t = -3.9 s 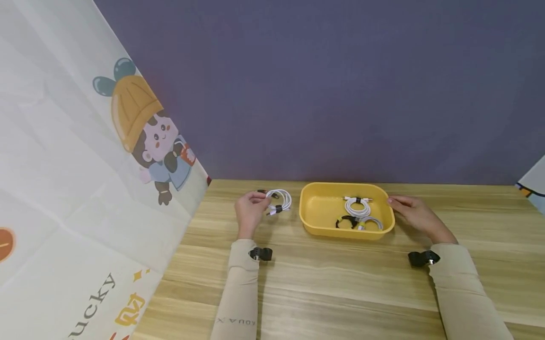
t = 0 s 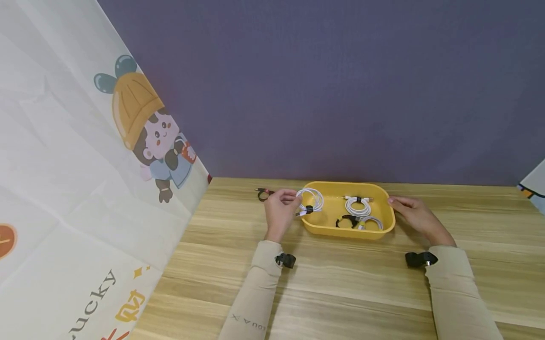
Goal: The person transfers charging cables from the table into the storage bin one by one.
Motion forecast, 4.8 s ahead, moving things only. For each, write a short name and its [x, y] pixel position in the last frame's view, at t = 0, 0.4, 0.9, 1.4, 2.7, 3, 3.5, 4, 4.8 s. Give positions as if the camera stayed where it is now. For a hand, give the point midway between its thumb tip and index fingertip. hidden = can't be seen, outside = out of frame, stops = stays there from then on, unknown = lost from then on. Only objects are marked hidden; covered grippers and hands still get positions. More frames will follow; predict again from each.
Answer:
coiled white cable with black strap: [310, 200] [314, 201] [319, 203] [323, 206] [327, 214] [326, 215] stops
left hand: [302, 195] [306, 195] [312, 196] [319, 198] [326, 205] [324, 206] [321, 209] stops

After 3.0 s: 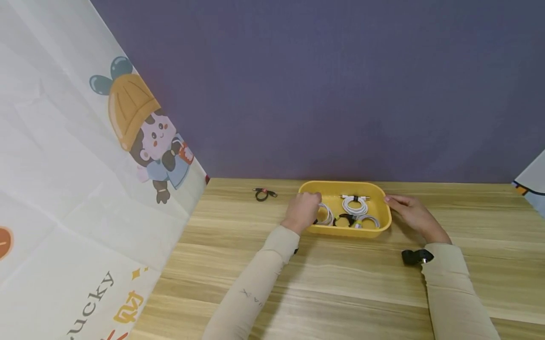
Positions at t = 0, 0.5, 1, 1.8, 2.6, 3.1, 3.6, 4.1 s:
left hand: [321, 205] [318, 208] [320, 209] [320, 210] [283, 186] [270, 195] [270, 202] [269, 202]

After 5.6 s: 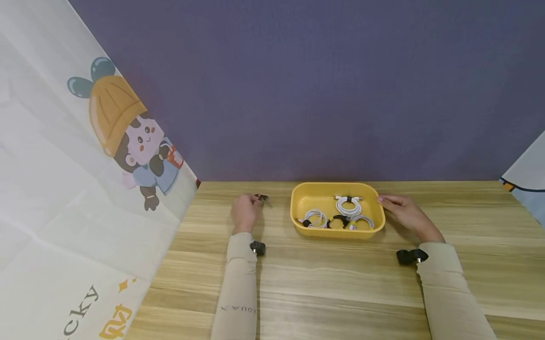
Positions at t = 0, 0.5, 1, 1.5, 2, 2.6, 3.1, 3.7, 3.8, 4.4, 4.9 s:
small black cable with red tie: [259, 197] [259, 195] [260, 192] [263, 191] [267, 189] [272, 189] [276, 188] [280, 186] [280, 186] [284, 186] [288, 186]
left hand: [261, 201] [261, 199] [262, 195] [264, 193] [268, 192] [273, 191] [277, 191] [281, 190] [281, 190] [285, 190] [289, 191]

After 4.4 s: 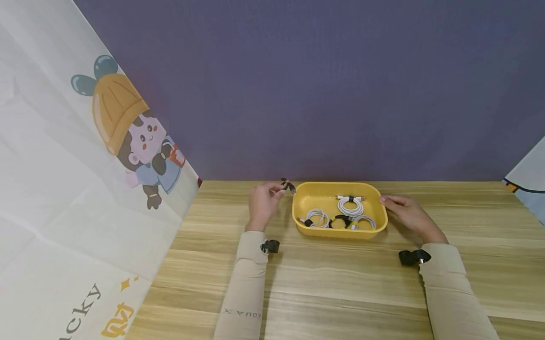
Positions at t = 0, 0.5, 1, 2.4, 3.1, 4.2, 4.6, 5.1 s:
small black cable with red tie: [286, 186] [290, 186] [293, 187] [304, 189] [311, 192] [316, 194] [318, 194] [318, 199]
left hand: [287, 190] [291, 190] [294, 191] [307, 195] [313, 199] [319, 201] [323, 201] [323, 205]

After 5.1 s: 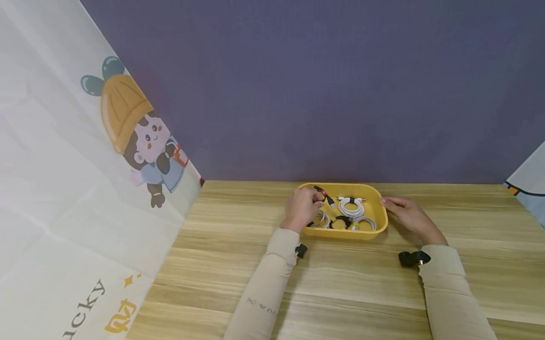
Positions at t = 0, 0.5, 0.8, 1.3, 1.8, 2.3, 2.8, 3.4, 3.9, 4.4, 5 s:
small black cable with red tie: [323, 195] [327, 196] [329, 198] [331, 200] [332, 204] [332, 205] [333, 205] [332, 205] [326, 205] stops
left hand: [327, 202] [330, 202] [331, 202] [331, 203] [330, 207] [331, 210] [330, 211] [333, 208] [318, 188] [300, 191] unknown

